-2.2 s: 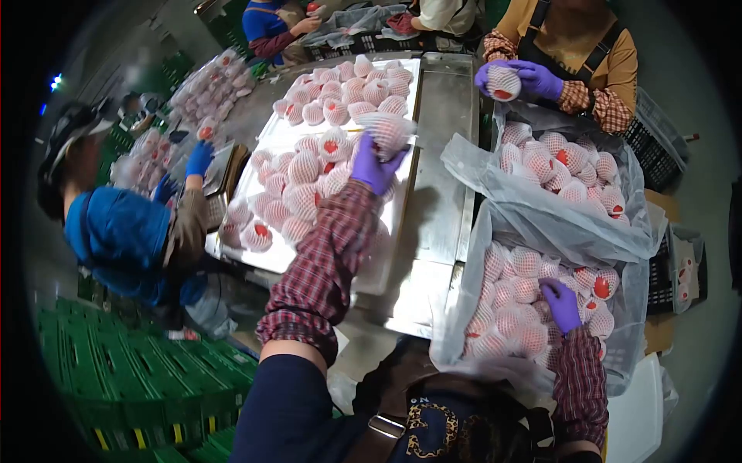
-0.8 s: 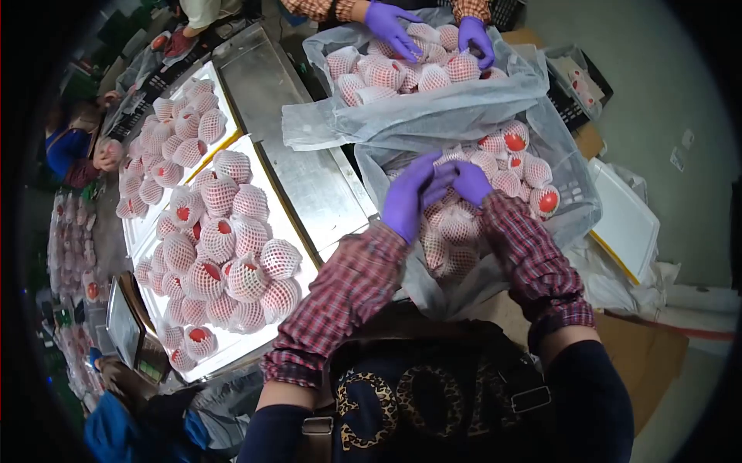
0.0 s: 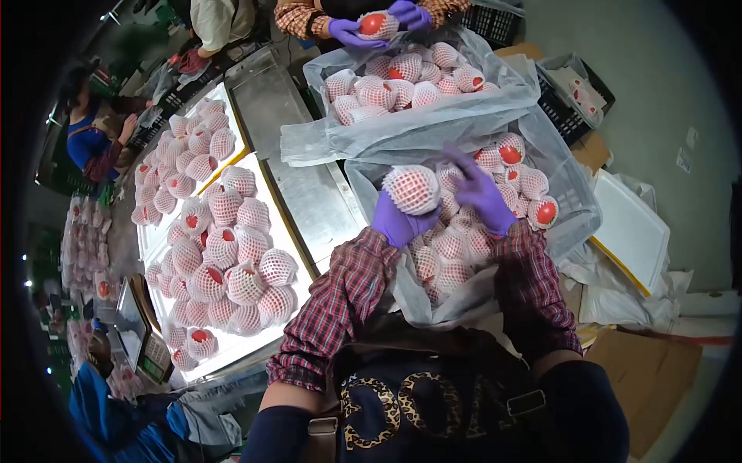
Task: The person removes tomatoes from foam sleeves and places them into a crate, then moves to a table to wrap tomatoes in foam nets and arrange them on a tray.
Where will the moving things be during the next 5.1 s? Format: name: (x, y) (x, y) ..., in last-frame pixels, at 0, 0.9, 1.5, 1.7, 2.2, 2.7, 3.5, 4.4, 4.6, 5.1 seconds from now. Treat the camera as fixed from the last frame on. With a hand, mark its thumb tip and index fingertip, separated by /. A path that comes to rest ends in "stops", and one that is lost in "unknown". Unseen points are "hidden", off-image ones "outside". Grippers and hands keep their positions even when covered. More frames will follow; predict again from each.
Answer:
red tomato: (413, 190) (435, 189) (458, 176) (455, 181) (430, 173) (432, 189) (168, 155) hidden hidden hidden
white foam net sleeve: (413, 190) (445, 190) (409, 180) (418, 178) (428, 200) (447, 188) (168, 155) hidden hidden hidden
white foam net sleeve: hidden hidden hidden hidden hidden hidden hidden (434, 161) (435, 163) (439, 192)
left hand: (401, 177)/(428, 177) (417, 175)/(435, 177) (419, 201)/(419, 190) (444, 214)/(444, 193) (417, 175)/(433, 173) (434, 197)/(429, 173) (167, 155)/(173, 153) (413, 151)/(431, 154) (430, 163)/(426, 158) (400, 150)/(431, 157)
right hand: (446, 205)/(441, 159) (460, 168)/(449, 166) (472, 164)/(451, 162) (475, 161)/(445, 176) (455, 173)/(445, 176) (454, 178)/(452, 169) (421, 231)/(420, 207) (438, 178)/(448, 141) (450, 165)/(458, 147) (448, 173)/(447, 167)

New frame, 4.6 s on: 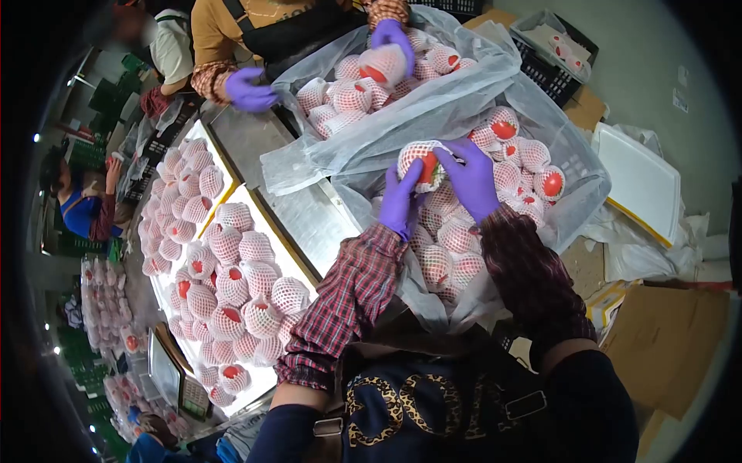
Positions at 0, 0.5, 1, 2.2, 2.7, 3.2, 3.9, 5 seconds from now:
red tomato: (423, 166) (410, 166) (445, 146) (237, 205) (206, 264) hidden hidden hidden
white foam net sleeve: (422, 161) (435, 189) (399, 172) (239, 201) (206, 264) hidden hidden hidden
red tomato: hidden hidden hidden hidden (443, 242) (402, 153) (429, 174) (426, 169)
white foam net sleeve: hidden hidden hidden hidden (443, 242) (402, 153) (433, 173) (419, 194)
left hand: (416, 164)/(413, 156) (381, 157)/(417, 155) (406, 192)/(403, 173) (251, 221)/(219, 189) (231, 267)/(205, 252) (409, 151)/(392, 138) (415, 163)/(428, 161) (417, 166)/(429, 160)
right hand: (438, 160)/(443, 138) (440, 166)/(438, 160) (463, 135)/(438, 142) (437, 219)/(434, 202) (455, 251)/(431, 226) (421, 165)/(420, 139) (439, 137)/(436, 140) (446, 143)/(433, 157)

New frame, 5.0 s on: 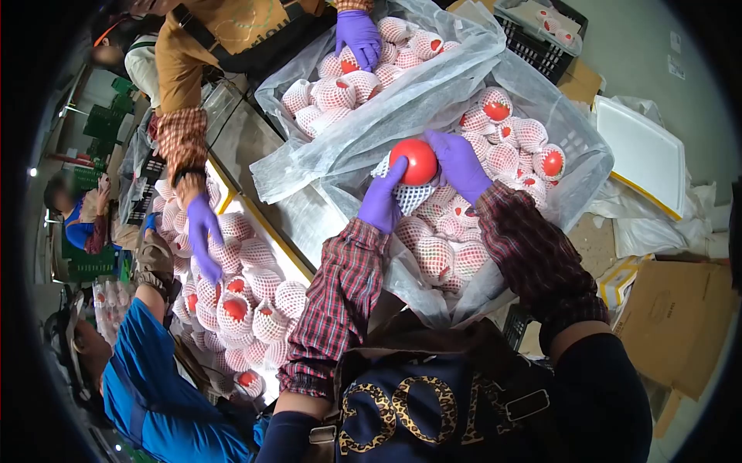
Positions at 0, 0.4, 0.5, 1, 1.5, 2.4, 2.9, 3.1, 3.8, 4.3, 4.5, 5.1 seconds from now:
red tomato: (413, 161) (410, 159) (411, 162) (400, 169) (396, 176) (392, 158) (170, 216) (163, 218) hidden hidden hidden hidden
white foam net sleeve: (408, 188) (398, 183) (403, 185) (414, 181) (395, 189) (392, 159) (170, 216) (163, 218) hidden hidden hidden hidden
red tomato: hidden hidden hidden hidden hidden hidden hidden hidden (380, 138) (402, 153) (412, 161) (403, 155)
white foam net sleeve: hidden hidden hidden hidden hidden hidden hidden hidden (380, 138) (399, 150) (427, 147) (393, 182)
left hand: (402, 159)/(416, 151) (389, 157)/(404, 149) (390, 156)/(407, 150) (376, 163)/(404, 146) (384, 168)/(403, 147) (394, 164)/(375, 142) (161, 222)/(167, 215) (172, 205)/(168, 207) (384, 149)/(389, 138) (374, 144)/(407, 139) (403, 157)/(408, 145) (377, 153)/(397, 150)
right hand: (430, 131)/(421, 147) (412, 150)/(410, 141) (420, 144)/(413, 140) (410, 205)/(393, 188) (441, 152)/(433, 128) (411, 163)/(406, 168) (429, 227)/(429, 219) (410, 226)/(407, 226) (408, 158)/(414, 117) (419, 147)/(419, 128) (440, 124)/(433, 124) (407, 178)/(400, 132)

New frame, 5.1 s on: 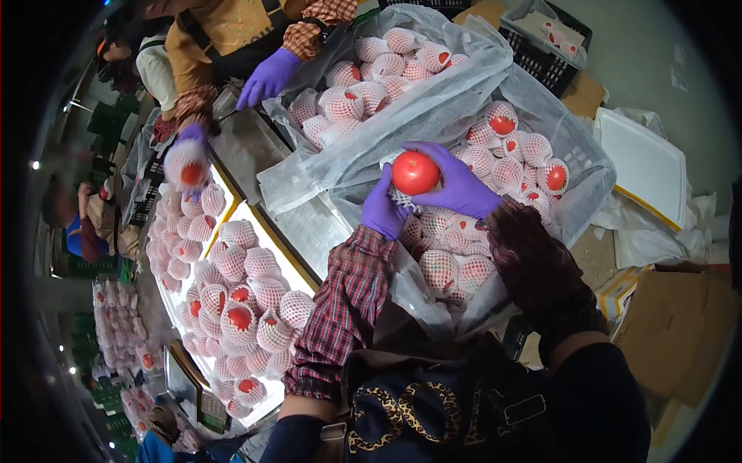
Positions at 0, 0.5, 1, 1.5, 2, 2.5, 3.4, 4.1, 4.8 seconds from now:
red tomato: (415, 172) (438, 153) (425, 157) (423, 161) (402, 172) (231, 191) (140, 253) hidden hidden
white foam net sleeve: (403, 198) (401, 155) (390, 155) (394, 156) (419, 189) (230, 186) (140, 253) hidden hidden
red tomato: hidden hidden hidden hidden hidden hidden hidden (408, 162) (424, 167)
white foam net sleeve: hidden hidden hidden hidden hidden hidden hidden (408, 162) (424, 167)
left hand: (386, 167)/(406, 164) (437, 182)/(410, 149) (435, 185)/(399, 149) (435, 183)/(406, 151) (372, 167)/(413, 159) (267, 164)/(259, 147) (188, 161)/(199, 148) (382, 155)/(416, 152) (433, 183)/(400, 140)
right hand: (416, 194)/(411, 147) (460, 128)/(433, 144) (420, 160)/(425, 136) (443, 140)/(431, 148) (430, 170)/(415, 166) (433, 170)/(431, 158) (471, 241)/(462, 213) (422, 193)/(416, 133) (438, 159)/(430, 152)

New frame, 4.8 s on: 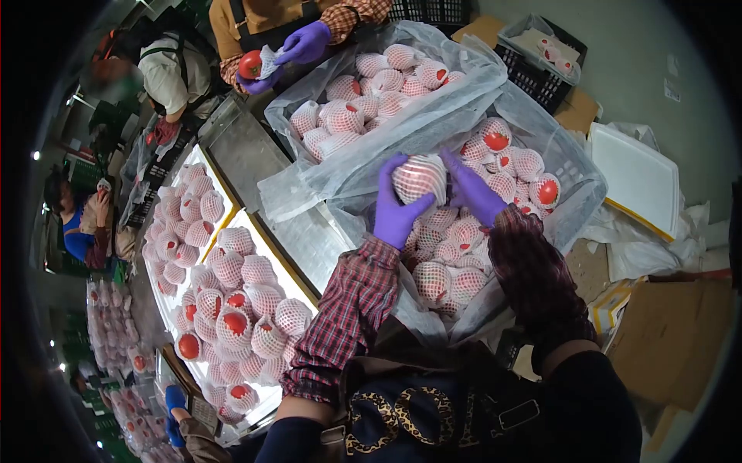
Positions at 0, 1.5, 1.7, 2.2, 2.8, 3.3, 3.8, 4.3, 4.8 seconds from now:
red tomato: (420, 181) (421, 174) (440, 164) (421, 173) (412, 176) (390, 181) (193, 365) (199, 348) hidden
white foam net sleeve: (420, 181) (388, 180) (392, 163) (396, 169) (429, 191) (395, 183) (193, 365) (199, 348) hidden
red tomato: hidden hidden hidden hidden hidden hidden hidden (454, 246) (391, 212)
white foam net sleeve: hidden hidden hidden hidden hidden hidden hidden (454, 246) (387, 208)
left hand: (428, 196)/(398, 154) (383, 171)/(396, 166) (405, 181)/(397, 172) (426, 186)/(409, 166) (383, 171)/(422, 166) (400, 187)/(378, 162) (192, 357)/(182, 359) (205, 348)/(192, 348) (381, 204)/(374, 192)
right hand: (434, 173)/(425, 166) (419, 187)/(421, 153) (459, 142)/(431, 159) (448, 156)/(441, 167) (435, 176)/(419, 175) (416, 183)/(412, 176) (433, 261)/(430, 251) (465, 257)/(447, 229) (404, 205)/(399, 189)

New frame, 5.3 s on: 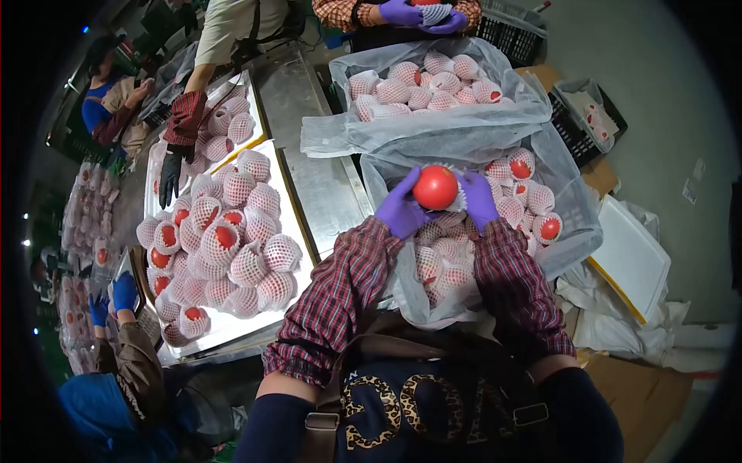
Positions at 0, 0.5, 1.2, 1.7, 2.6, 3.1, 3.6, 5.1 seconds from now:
red tomato: (435, 188) (427, 199) (451, 173) (441, 176) (428, 174) (432, 188) (208, 234) hidden
white foam net sleeve: (450, 191) (426, 177) (411, 170) (416, 167) (433, 193) (448, 186) (209, 231) hidden
left hand: (415, 167)/(437, 171) (414, 169)/(429, 173) (422, 178)/(422, 175) (451, 205)/(437, 170) (422, 171)/(432, 164) (435, 189)/(426, 173) (207, 233)/(199, 230) (449, 168)/(443, 164)
right hand: (451, 173)/(449, 171) (441, 182)/(440, 166) (470, 165)/(452, 163) (462, 171)/(450, 157) (456, 174)/(451, 167) (464, 175)/(459, 168) (415, 279)/(409, 256) (443, 188)/(459, 153)

